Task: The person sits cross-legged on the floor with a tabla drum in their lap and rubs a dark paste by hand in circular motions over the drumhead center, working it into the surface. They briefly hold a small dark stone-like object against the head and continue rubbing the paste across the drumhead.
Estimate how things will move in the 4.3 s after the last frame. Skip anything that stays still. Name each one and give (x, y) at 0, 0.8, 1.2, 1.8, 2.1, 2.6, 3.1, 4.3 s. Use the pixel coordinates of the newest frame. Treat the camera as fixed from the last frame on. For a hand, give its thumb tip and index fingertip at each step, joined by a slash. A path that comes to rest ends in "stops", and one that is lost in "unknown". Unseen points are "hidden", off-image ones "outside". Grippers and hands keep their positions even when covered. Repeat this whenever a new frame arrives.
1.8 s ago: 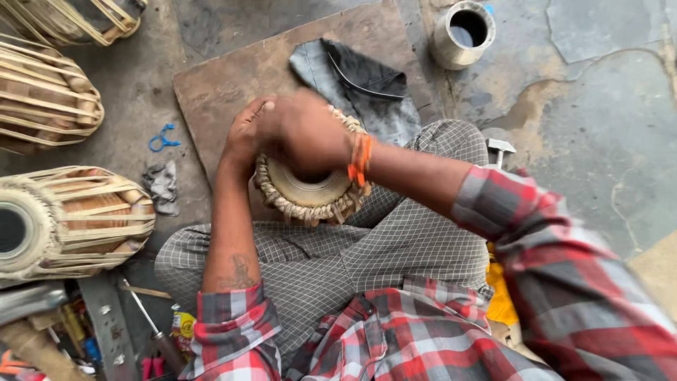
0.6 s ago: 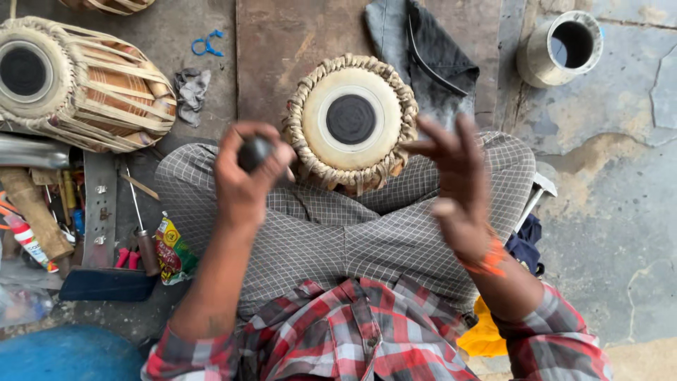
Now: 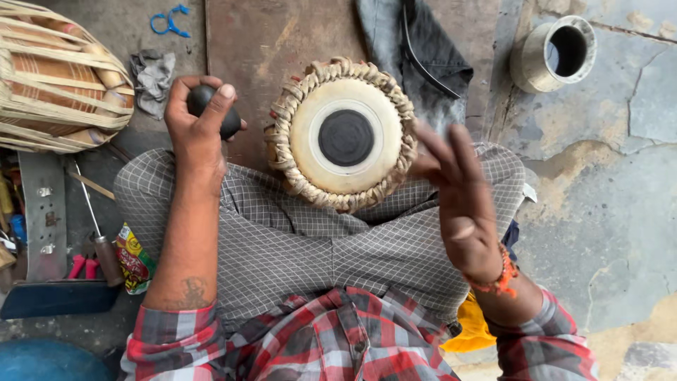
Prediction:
small tabla drum with braided rim: (343, 137) (341, 135) (339, 131) (339, 131) (343, 125) (341, 137) (330, 143) (317, 136)
smooth black polishing stone: (213, 110) (221, 115) (216, 121) (286, 47) (294, 39) (299, 36) hidden hidden
left hand: (228, 86)/(213, 83) (230, 90)/(223, 90) (215, 89)/(218, 85) (296, 35)/(299, 13) (316, 30)/(308, 6) (314, 38)/(309, 21) (389, 91)/(394, 86) (379, 78)/(376, 77)
right hand: (449, 205)/(442, 113) (360, 224)/(343, 186) (355, 206)/(355, 134) (368, 188)/(380, 112) (351, 230)/(328, 176) (349, 224)/(371, 184) (368, 90)/(352, 56) (326, 197)/(381, 120)

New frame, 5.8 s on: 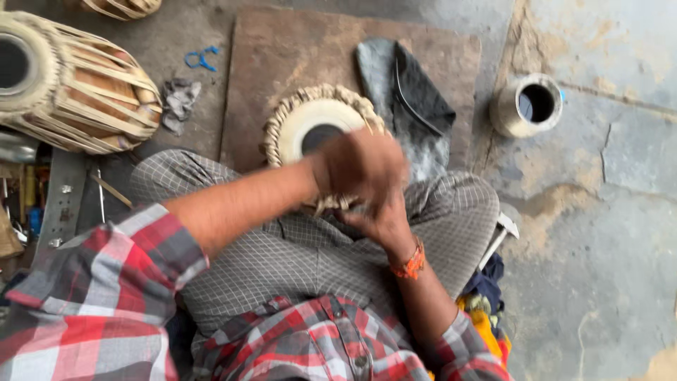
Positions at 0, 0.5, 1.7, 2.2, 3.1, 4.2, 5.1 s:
small tabla drum with braided rim: (323, 140) (323, 157) (319, 156) (317, 144) (317, 141) (315, 160) (309, 158)
left hand: (396, 140)/(386, 138) (376, 119)/(374, 119) (379, 114)/(371, 112) (382, 148)/(375, 144) (374, 156)/(366, 151) (339, 144)/(329, 140) (422, 279)/(412, 271)
right hand: (335, 215)/(377, 151) (332, 211)/(383, 145) (326, 211)/(380, 139) (332, 215)/(372, 150) (336, 213)/(383, 136) (331, 224)/(384, 145) (363, 211)/(403, 158)

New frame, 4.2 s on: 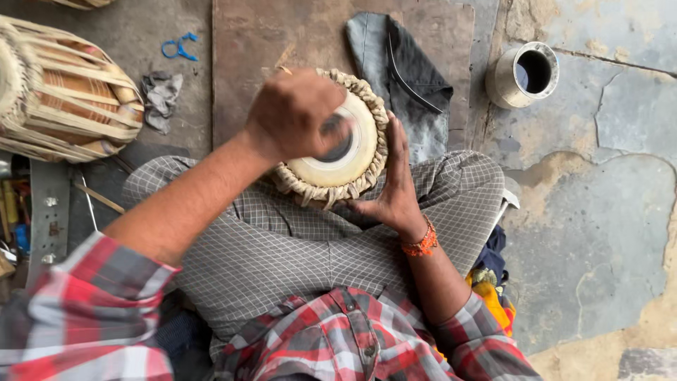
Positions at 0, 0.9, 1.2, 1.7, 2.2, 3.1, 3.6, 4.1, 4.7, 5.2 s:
small tabla drum with braided rim: (328, 141) (323, 140) (323, 140) (323, 140) (318, 147) (328, 148) (335, 148) (325, 158) (328, 158) (333, 150)
smooth black polishing stone: (329, 126) hidden hidden (429, 217) (361, 128) hidden hidden (319, 120) (335, 123) hidden
left hand: (353, 122)/(342, 119) (443, 253)/(432, 247) (436, 249)/(447, 207) (323, 231)/(304, 168) (323, 212)/(268, 146) (327, 79)/(339, 88) (322, 80)/(336, 92) (316, 78)/(331, 87) (319, 80)/(330, 91) (316, 86)/(328, 97)
right hand: (347, 207)/(396, 120) (379, 191)/(417, 132) (451, 228)/(439, 199) (437, 185)/(431, 185) (356, 103)/(347, 95) (298, 139)/(309, 130) (284, 180)/(293, 173) (308, 126)/(318, 121) (313, 145)/(325, 132) (294, 196)/(315, 185)

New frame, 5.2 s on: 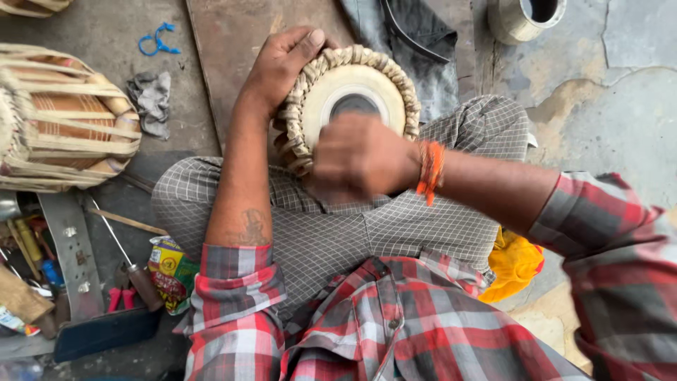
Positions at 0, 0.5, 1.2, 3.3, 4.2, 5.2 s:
left hand: (317, 39)/(331, 51) (320, 37)/(331, 53) (314, 39)/(324, 49) outside (341, 37)/(351, 49) (333, 40)/(344, 50)
right hand: (320, 170)/(341, 153) (320, 130)/(332, 117) (319, 169)/(320, 153) (332, 112)/(343, 99) (315, 145)/(331, 131) (327, 134)/(336, 123)

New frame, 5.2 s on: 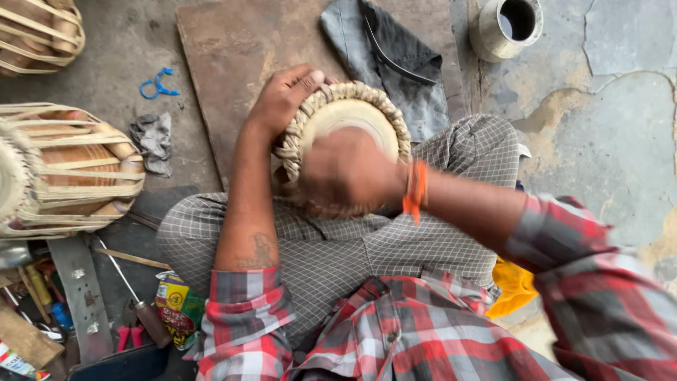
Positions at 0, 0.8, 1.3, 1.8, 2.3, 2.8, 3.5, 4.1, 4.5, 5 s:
left hand: (317, 77)/(330, 84) (317, 73)/(327, 81) (316, 72)/(319, 70) (331, 76)/(348, 75) (330, 71)/(347, 68) (330, 75)/(347, 76) (321, 72)/(331, 76) (319, 73)/(327, 79) stops
right hand: (316, 168)/(323, 157) (334, 192)/(333, 179) (330, 161)/(336, 148) (334, 187)/(348, 180) (337, 152)/(354, 143) (312, 194)/(324, 184) (296, 175)/(309, 166) (308, 200)/(310, 186) (312, 160)/(330, 152) (335, 186)/(330, 171)

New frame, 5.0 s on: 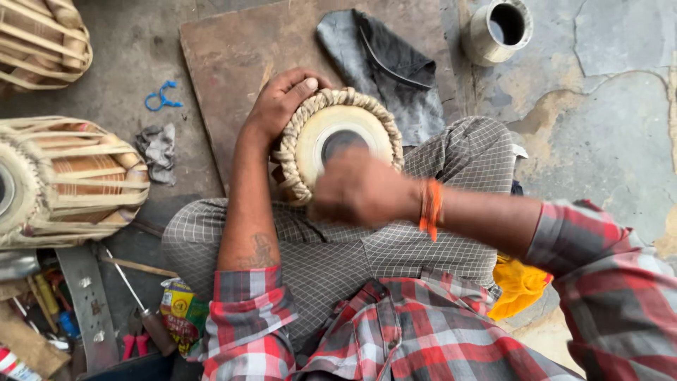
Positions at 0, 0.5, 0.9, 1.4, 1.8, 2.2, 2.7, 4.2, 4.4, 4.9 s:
small tabla drum with braided rim: (340, 147) (337, 153) (338, 147) (340, 154) (334, 162) (334, 155) (336, 150) (332, 160) (330, 166) (330, 157)
left hand: (314, 85)/(325, 87) (314, 81)/(324, 85) (302, 73)/(288, 87) (320, 93)/(330, 94) (318, 92)/(326, 96) (314, 88)/(319, 95) (320, 97)/(329, 82) (316, 103)/(330, 99) stops
right hand: (336, 192)/(331, 177) (330, 196)/(323, 186) (337, 171)/(319, 151) (314, 183)/(321, 173) (326, 201)/(316, 188) (315, 194)/(300, 178) (342, 193)/(336, 183) (328, 207)/(331, 195) (320, 168)/(326, 157) (312, 176)/(322, 166)

